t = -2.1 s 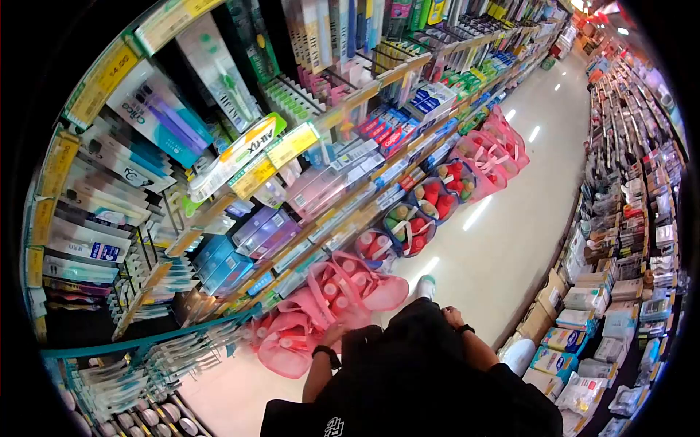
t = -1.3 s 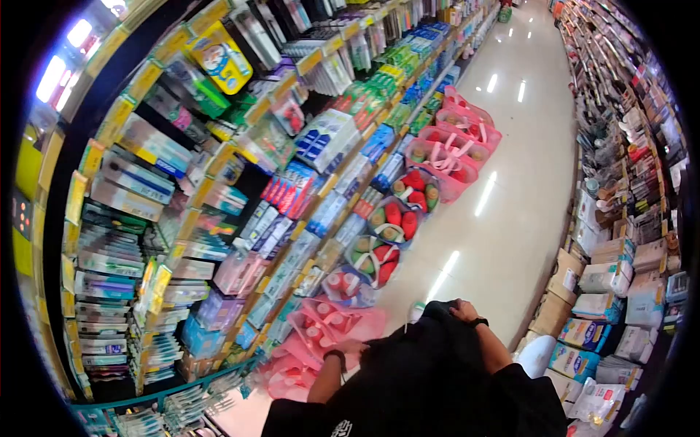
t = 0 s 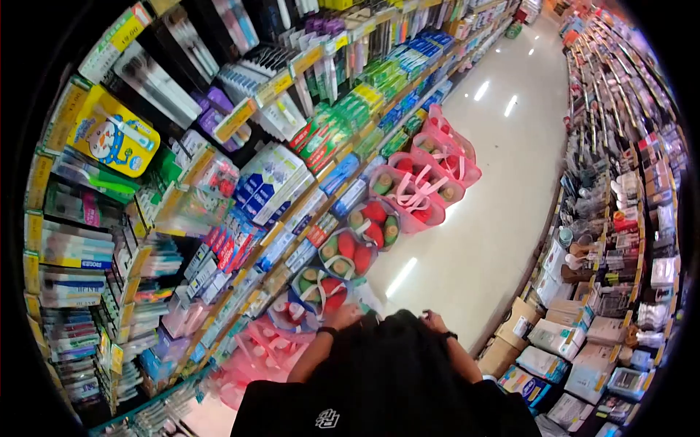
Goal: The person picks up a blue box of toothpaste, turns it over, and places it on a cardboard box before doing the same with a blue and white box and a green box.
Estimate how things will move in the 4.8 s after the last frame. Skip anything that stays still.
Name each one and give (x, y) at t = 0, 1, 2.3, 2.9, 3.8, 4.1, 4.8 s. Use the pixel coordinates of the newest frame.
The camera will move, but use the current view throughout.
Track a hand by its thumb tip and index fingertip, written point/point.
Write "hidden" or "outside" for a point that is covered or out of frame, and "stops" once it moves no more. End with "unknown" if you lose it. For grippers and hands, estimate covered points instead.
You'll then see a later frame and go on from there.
green and yellow Darlie toothpaste box: hidden hidden (377, 128) (399, 234) outside outside outside
left hand: (364, 316)/(358, 306) (372, 159)/(365, 158) (381, 154)/(354, 146) (408, 291)/(387, 293) outside outside outside
right hand: (417, 314)/(422, 309) (420, 149)/(417, 147) (397, 123)/(396, 111) (419, 205)/(396, 171) outside outside outside

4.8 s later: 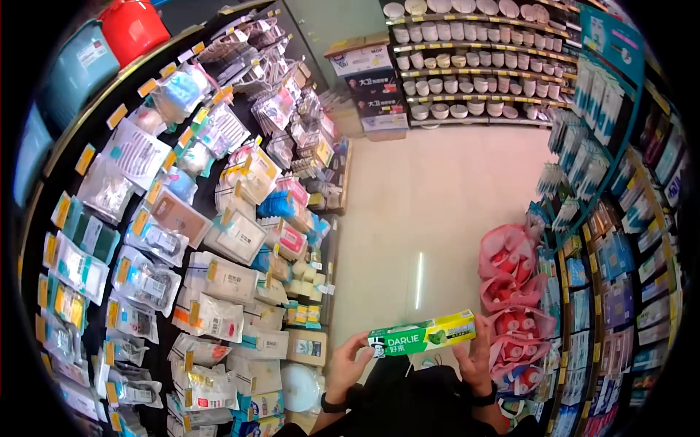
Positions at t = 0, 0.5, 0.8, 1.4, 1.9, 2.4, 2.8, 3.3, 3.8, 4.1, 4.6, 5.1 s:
green and yellow Darlie toothpaste box: (422, 335) (399, 222) (365, 174) (355, 130) (365, 89) (373, 79) (371, 67) (385, 55) (396, 46) (387, 45) (366, 38) (366, 38)
left hand: (374, 348)/(371, 330) (362, 245)/(361, 233) (339, 201)/(338, 194) (332, 156)/(332, 151) (342, 109)/(345, 114) (354, 96)/(358, 99) (356, 77)/(359, 78) (373, 64)/(372, 65) (387, 55)/(384, 55) (377, 52)/(375, 51) (359, 46)/(357, 44) (358, 45)/(357, 43)
right hand: (453, 346)/(474, 312) (431, 234)/(444, 213) (394, 176)/(406, 159) (378, 128)/(388, 121) (381, 88)/(387, 83) (386, 82)/(388, 71) (383, 73)/(386, 64) (398, 57)/(400, 54) (408, 48)/(410, 46) (399, 47)/(401, 45) (376, 41)/(380, 36) (374, 44)/(379, 37)

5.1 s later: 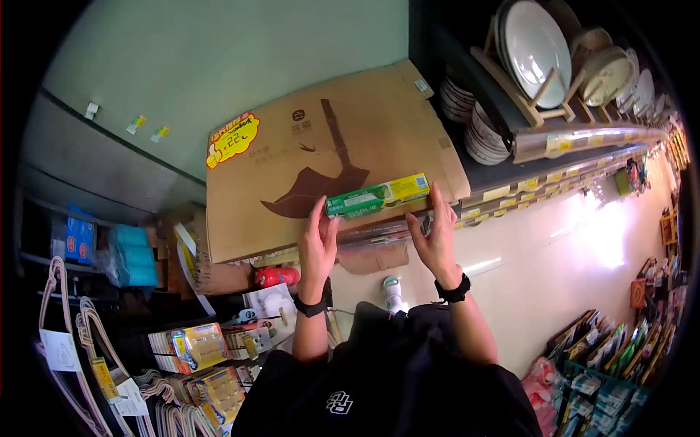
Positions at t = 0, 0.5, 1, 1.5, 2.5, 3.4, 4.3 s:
green and yellow Darlie toothpaste box: (377, 196) (396, 211) hidden hidden hidden hidden hidden
left hand: (338, 219)/(324, 196) (449, 323)/(452, 309) (517, 421)/(525, 417) outside outside outside unknown
right hand: (414, 217)/(436, 182) (497, 337)/(506, 324) outside outside outside outside outside

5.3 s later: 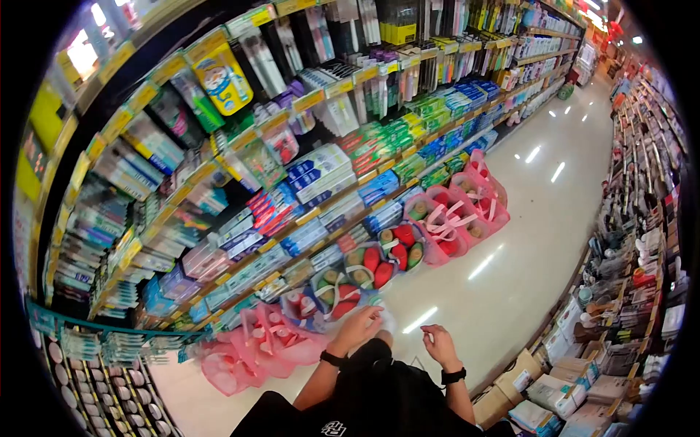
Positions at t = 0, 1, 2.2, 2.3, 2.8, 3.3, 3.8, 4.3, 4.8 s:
green and yellow Darlie toothpaste box: hidden hidden (407, 133) (408, 132) (404, 131) (409, 186) (356, 304) (337, 430) outside
left hand: (382, 316)/(381, 306) (397, 169)/(393, 165) (405, 144)/(388, 136) (406, 145)/(390, 139) (399, 143)/(382, 133) (399, 192)/(390, 177) (357, 338)/(331, 339) outside outside
right hand: (427, 333)/(423, 326) (427, 160)/(425, 154) (417, 132)/(409, 123) (417, 130)/(408, 122) (414, 127)/(406, 120) (419, 194)/(410, 177) (375, 286)/(359, 270) (334, 404)/(310, 394) outside

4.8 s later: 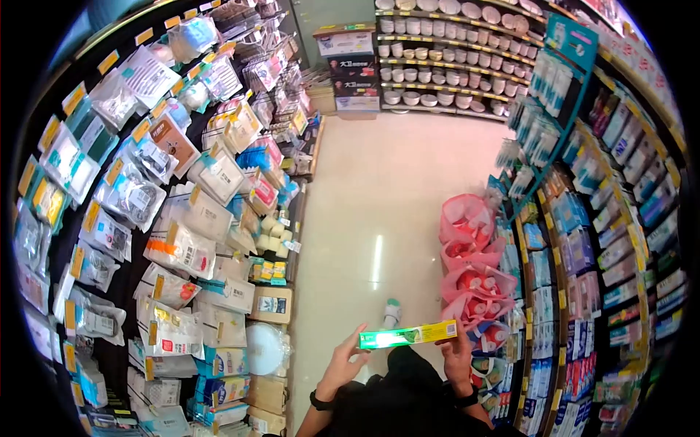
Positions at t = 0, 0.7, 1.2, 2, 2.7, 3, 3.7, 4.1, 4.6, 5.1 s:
green and yellow Darlie toothpaste box: (408, 335) (397, 185) (391, 133) (382, 86) (400, 58) (406, 57) (389, 40) (378, 39) (368, 34) (359, 28)
left hand: (372, 349)/(366, 322) (359, 196)/(348, 181) (363, 146)/(358, 130) (362, 94)/(356, 87) (384, 58)/(379, 59) (391, 56)/(387, 57) (376, 41)/(372, 42) (367, 42)/(362, 40) (358, 36)/(354, 35) (352, 33)/(345, 31)
right hand: (438, 340)/(451, 314) (423, 202)/(435, 174) (410, 139)/(420, 129) (401, 85)/(405, 85) (415, 61)/(417, 61) (419, 60)/(423, 61) (401, 40)/(403, 41) (390, 40)/(391, 39) (378, 35)/(379, 34) (367, 30)/(369, 26)

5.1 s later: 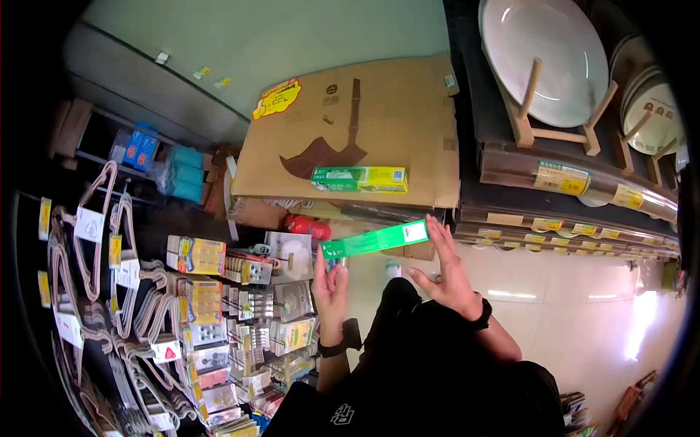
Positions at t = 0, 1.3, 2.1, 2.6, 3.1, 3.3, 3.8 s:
green and yellow Darlie toothpaste box: (375, 240) (356, 150) hidden hidden hidden hidden hidden
left hand: (346, 267)/(317, 243) (347, 257)/(361, 232) (412, 389)/(433, 392) outside outside outside outside
right hand: (414, 267)/(428, 220) (411, 254)/(443, 240) (419, 424)/(426, 422) outside outside outside outside

